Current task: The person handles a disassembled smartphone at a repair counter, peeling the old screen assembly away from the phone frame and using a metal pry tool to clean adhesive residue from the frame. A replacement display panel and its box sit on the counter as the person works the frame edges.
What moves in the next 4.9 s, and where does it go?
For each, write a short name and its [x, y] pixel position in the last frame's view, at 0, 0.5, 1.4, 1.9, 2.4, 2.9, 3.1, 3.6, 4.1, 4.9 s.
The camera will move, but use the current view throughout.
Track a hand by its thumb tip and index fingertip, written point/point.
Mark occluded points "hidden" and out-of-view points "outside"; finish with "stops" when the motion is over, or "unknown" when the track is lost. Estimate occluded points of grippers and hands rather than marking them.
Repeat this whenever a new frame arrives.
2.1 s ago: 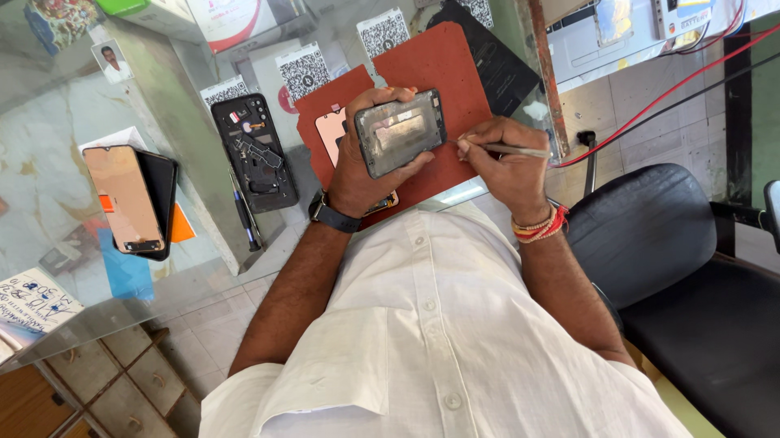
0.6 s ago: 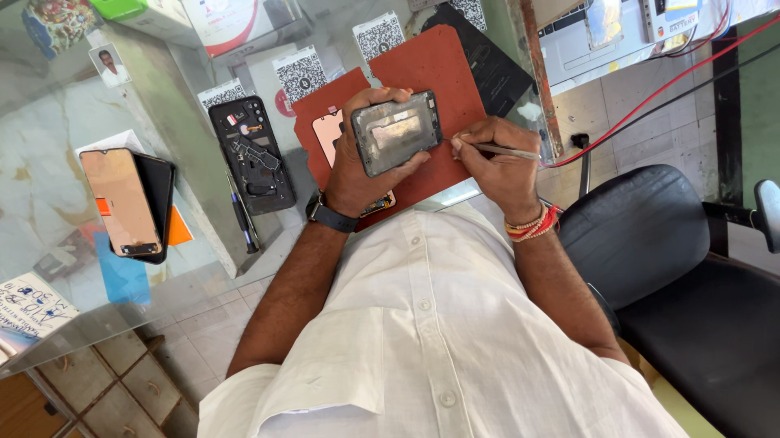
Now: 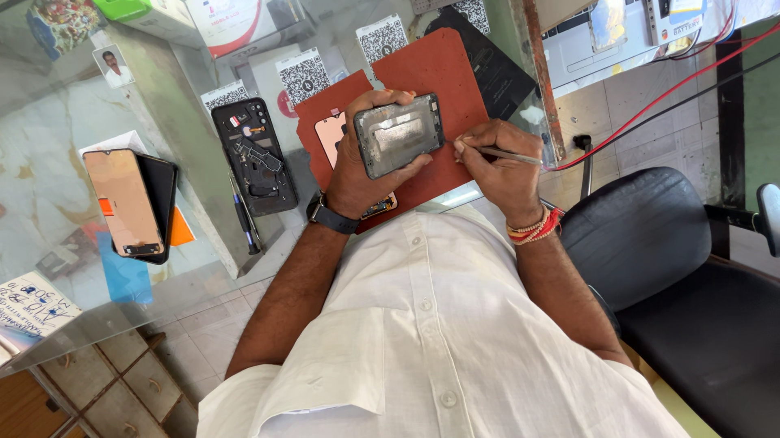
metal pry tool: [497, 153] [493, 155] [491, 146] [491, 142] [488, 134] [488, 137] [488, 137] [481, 121] [478, 128] [476, 116]
right hand: [460, 142]/[466, 145] [459, 142]/[464, 146] [455, 133]/[461, 136] [454, 127]/[461, 132] [453, 122]/[458, 123] [453, 126]/[458, 129] [451, 121]/[457, 126] [446, 113]/[452, 116] [443, 113]/[449, 116] [440, 98]/[445, 103]

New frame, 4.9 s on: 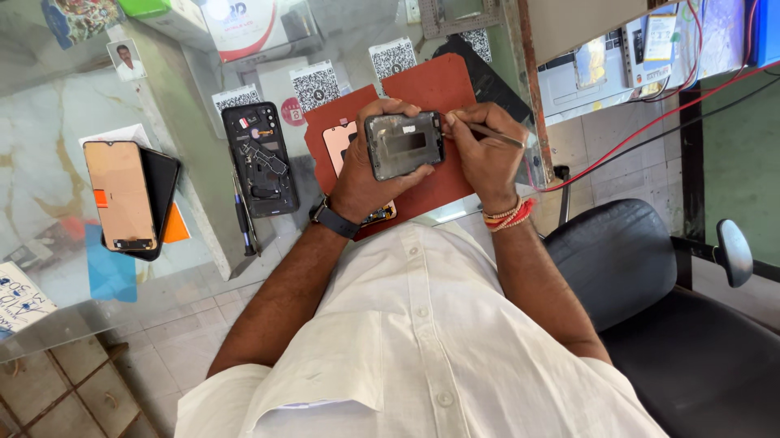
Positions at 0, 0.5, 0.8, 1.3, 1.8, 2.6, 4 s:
metal pry tool: [484, 131] [482, 133] [481, 133] [485, 128] [488, 114] [488, 109] [477, 116]
right hand: [452, 113]/[457, 117] [448, 116]/[453, 119] [450, 115]/[457, 121] [448, 112]/[457, 115] [449, 102]/[460, 110] [448, 100]/[457, 112] [434, 106]/[445, 113]

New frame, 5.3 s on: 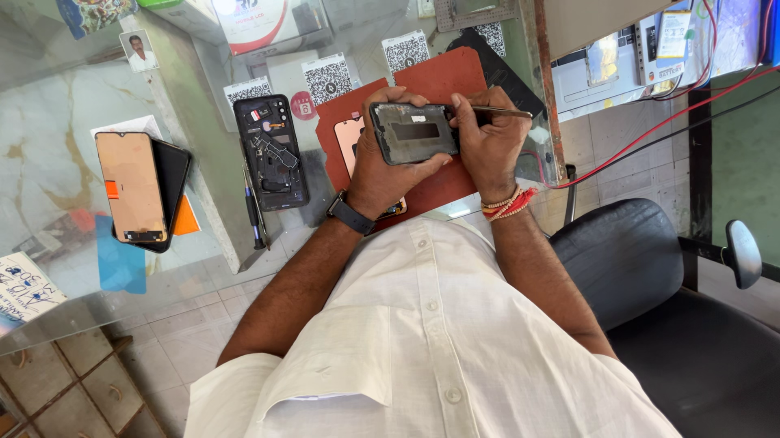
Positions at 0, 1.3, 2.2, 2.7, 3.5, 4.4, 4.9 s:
right hand: [454, 94]/[462, 108] [458, 92]/[466, 109] [458, 91]/[465, 109] [463, 89]/[468, 110] [462, 95]/[468, 113] [462, 100]/[469, 115] [464, 105]/[472, 123]

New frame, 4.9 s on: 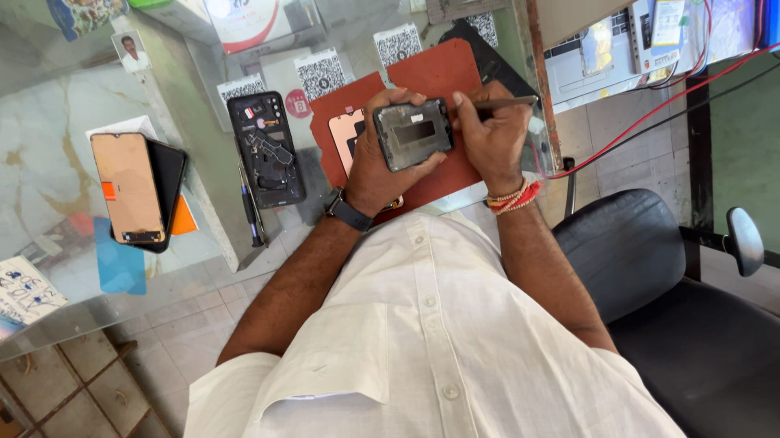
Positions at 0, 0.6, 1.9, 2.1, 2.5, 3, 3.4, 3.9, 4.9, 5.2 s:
gray smartphone frame: [413, 134] [412, 134] [412, 133] [412, 133] [412, 134] [414, 131] [428, 116] [438, 121] stops
metal pry tool: [494, 103] [494, 102] [494, 96] [493, 97] [495, 96] [506, 96] [522, 136] [517, 145] [512, 147] [509, 147]
left hand: [442, 161]/[405, 95] [440, 161]/[403, 95] [442, 160]/[403, 93] [442, 161]/[404, 94] [443, 160]/[406, 93] [444, 157]/[404, 90] [460, 146]/[420, 81] [466, 148]/[430, 85] stops
right hand: [456, 93]/[464, 111] [456, 88]/[461, 105] [455, 83]/[462, 101] [456, 84]/[463, 103] [457, 83]/[465, 104] [465, 82]/[472, 97] [494, 119]/[503, 112] [499, 127]/[506, 125] [492, 128]/[499, 128] [489, 127]/[496, 127]

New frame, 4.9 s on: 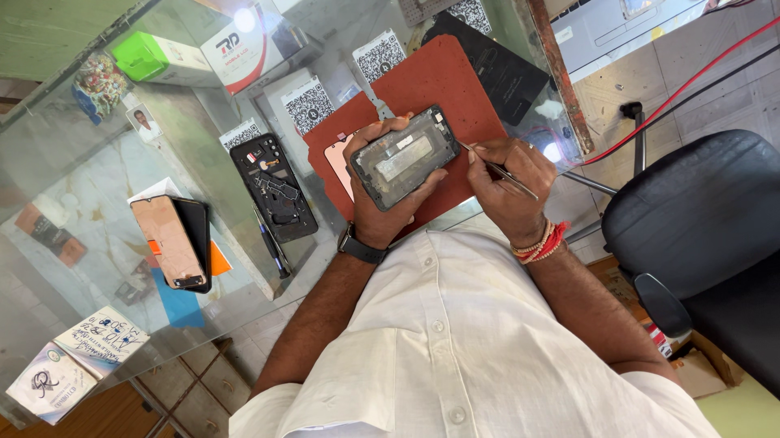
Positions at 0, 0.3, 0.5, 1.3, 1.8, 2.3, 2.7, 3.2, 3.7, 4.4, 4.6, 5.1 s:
gray smartphone frame: [406, 158] [406, 158] [403, 159] [401, 162] [401, 161] [395, 162] stops
metal pry tool: [498, 170] [495, 171] [494, 174] [493, 170] [488, 166] [483, 158] [477, 154] [472, 141] [475, 137] [489, 106] [495, 115] [495, 104]
left hand: [445, 180]/[385, 128] [444, 180]/[385, 130] [443, 182]/[383, 130] [441, 182]/[380, 131] [438, 181]/[380, 130] stops
right hand: [474, 151]/[480, 152] [470, 151]/[476, 151] [468, 151]/[475, 153] [466, 149]/[472, 149] [460, 141]/[463, 142] [450, 137]/[457, 137] [442, 128]/[449, 131] [440, 122]/[447, 125] [444, 121]/[448, 123] [451, 108]/[456, 113] stops

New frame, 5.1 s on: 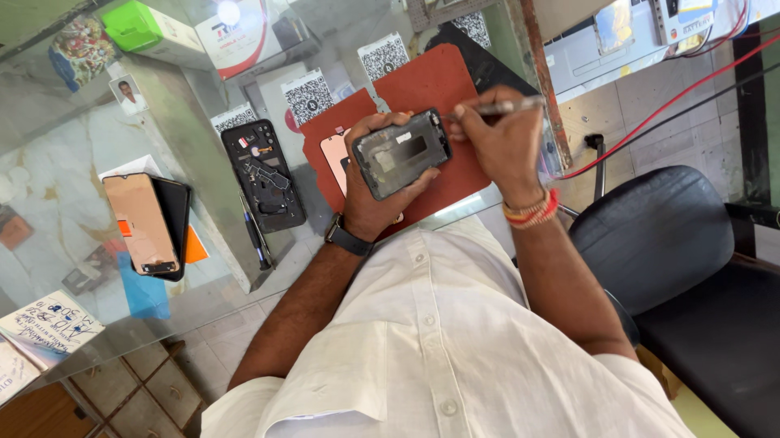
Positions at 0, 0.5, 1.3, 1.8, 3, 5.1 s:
gray smartphone frame: [402, 153] [403, 157] [409, 162] [378, 219] [367, 256] [433, 179]
metal pry tool: [498, 108] [497, 125] [506, 139] [534, 196] [488, 208] hidden
left hand: [436, 177]/[390, 120] [439, 181]/[391, 123] [443, 185]/[396, 127] [425, 245]/[355, 191] [412, 282]/[335, 231] [412, 205]/[404, 174]
right hand: [462, 110]/[467, 114] [463, 120]/[468, 126] [466, 127]/[470, 132] [493, 197]/[481, 185] [449, 227]/[447, 231] unknown

